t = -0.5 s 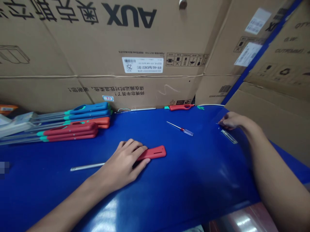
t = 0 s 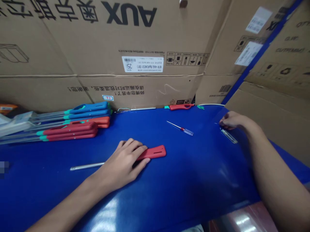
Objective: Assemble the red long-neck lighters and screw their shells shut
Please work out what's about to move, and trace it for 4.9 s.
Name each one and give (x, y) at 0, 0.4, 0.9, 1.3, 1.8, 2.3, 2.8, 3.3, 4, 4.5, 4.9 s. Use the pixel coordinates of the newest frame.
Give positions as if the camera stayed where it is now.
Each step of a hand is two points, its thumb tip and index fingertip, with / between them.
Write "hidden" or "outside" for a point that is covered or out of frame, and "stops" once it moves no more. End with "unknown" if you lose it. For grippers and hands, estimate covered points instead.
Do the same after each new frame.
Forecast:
red long-neck lighter: (148, 153) (147, 155) (152, 165) (152, 163) (151, 159) (151, 158) (151, 159) (150, 158) (147, 162) (149, 161) (149, 160)
screwdriver with clear purple handle: (182, 130) (182, 130) (182, 130) (182, 130) (182, 130) (182, 130) (182, 130) (182, 130) (181, 132) (171, 132) (172, 135)
tiny metal screw: hidden hidden (155, 144) (158, 151) (159, 156) hidden hidden hidden (155, 157) (156, 156) (157, 155)
left hand: (148, 158)/(148, 152) (148, 161)/(148, 153) (156, 168)/(153, 165) (153, 166)/(153, 162) (153, 163)/(151, 160) (152, 163)/(150, 158) (153, 163)/(151, 159) (153, 163)/(151, 158) (150, 164)/(149, 162) stops
right hand: (212, 118)/(214, 117) (208, 115)/(210, 114) (156, 150)/(158, 145) (164, 153)/(160, 154) (165, 157)/(160, 160) (163, 156)/(157, 161) (163, 157)/(155, 161) (163, 158)/(155, 162) (182, 133)/(182, 133) (168, 135)/(170, 132) (169, 134)/(172, 136)

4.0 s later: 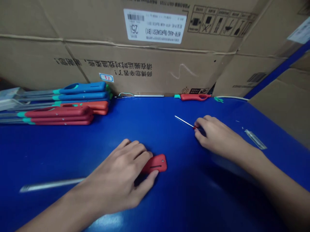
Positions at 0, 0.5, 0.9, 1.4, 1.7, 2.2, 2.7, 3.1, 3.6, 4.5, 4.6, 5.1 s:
screwdriver with clear purple handle: (194, 128) (189, 130) (194, 136) (192, 139) (192, 138) (191, 139) (192, 141) (186, 144) (175, 139) (171, 149) (172, 143) (173, 143)
right hand: (196, 129)/(196, 130) (185, 134)/(189, 130) (190, 135)/(194, 138) (186, 140)/(189, 143) (186, 140)/(189, 141) (185, 140)/(187, 143) (185, 143)/(186, 145) (176, 152)/(179, 149) (169, 153)/(164, 155) (167, 157)/(166, 162) stops

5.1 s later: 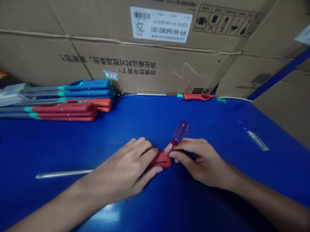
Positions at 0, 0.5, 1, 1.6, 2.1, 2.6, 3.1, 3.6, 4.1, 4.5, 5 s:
screwdriver with clear purple handle: (176, 140) (176, 148) (176, 142) (174, 141) (176, 148) (176, 141) (174, 144) (186, 146) (186, 144) (188, 134) (190, 131)
right hand: (171, 153)/(168, 159) (167, 156)/(171, 159) (172, 153)/(168, 160) (170, 154)/(169, 160) (166, 158)/(172, 160) (170, 155)/(169, 160) (170, 155)/(171, 161) (167, 156)/(172, 161) (160, 153)/(185, 162) (170, 151)/(176, 155) (174, 148)/(174, 145)

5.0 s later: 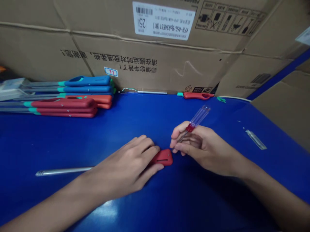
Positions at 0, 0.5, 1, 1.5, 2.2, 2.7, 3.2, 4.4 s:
screwdriver with clear purple handle: (190, 128) (183, 134) (190, 143) (171, 126) (178, 131) (180, 132) (178, 134) (180, 135)
right hand: (174, 145)/(174, 141) (171, 148)/(172, 155) (159, 148)/(184, 155) (163, 150)/(174, 155) (171, 148)/(170, 153) (172, 149)/(171, 155) (171, 147)/(167, 150) (159, 145)/(186, 156)

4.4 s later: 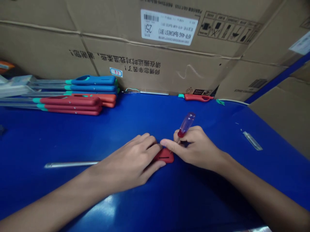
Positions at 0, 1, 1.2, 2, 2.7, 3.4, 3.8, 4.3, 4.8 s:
red long-neck lighter: (160, 155) (160, 156) (160, 156) (156, 159) (153, 162) stops
screwdriver with clear purple handle: (182, 133) (180, 135) (179, 133) (186, 143) (190, 137) (185, 131) (184, 135) (185, 134) (187, 132)
left hand: (164, 162)/(161, 153) (164, 162)/(160, 156) (164, 162)/(160, 155) (164, 162)/(159, 161) (182, 152)/(176, 128) (181, 148)/(175, 128) (181, 152)/(175, 126) (182, 152)/(175, 123) (183, 148)/(174, 122)
right hand: (163, 142)/(187, 153) (175, 144)/(171, 148) (174, 143)/(171, 147) (161, 147)/(187, 154) (167, 143)/(189, 147) (181, 142)/(175, 142) (172, 144)/(182, 141) (164, 141)/(184, 146) (180, 146)/(175, 146)

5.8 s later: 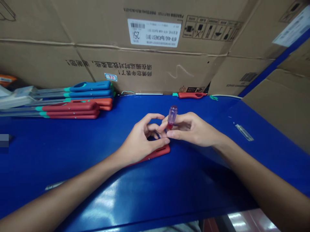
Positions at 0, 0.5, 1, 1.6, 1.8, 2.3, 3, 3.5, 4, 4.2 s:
left hand: (172, 141)/(165, 121) (171, 145)/(166, 122) (172, 143)/(166, 121) (171, 141)/(165, 121) (171, 141)/(165, 121) (173, 142)/(166, 117) (173, 140)/(165, 113) stops
right hand: (166, 137)/(162, 134) (157, 141)/(170, 135) (163, 139)/(169, 134) (164, 135)/(166, 135) (164, 137)/(165, 131) (165, 139)/(169, 133) (163, 145)/(166, 134) (163, 142)/(168, 132) (163, 141)/(172, 134) (165, 139)/(166, 136)

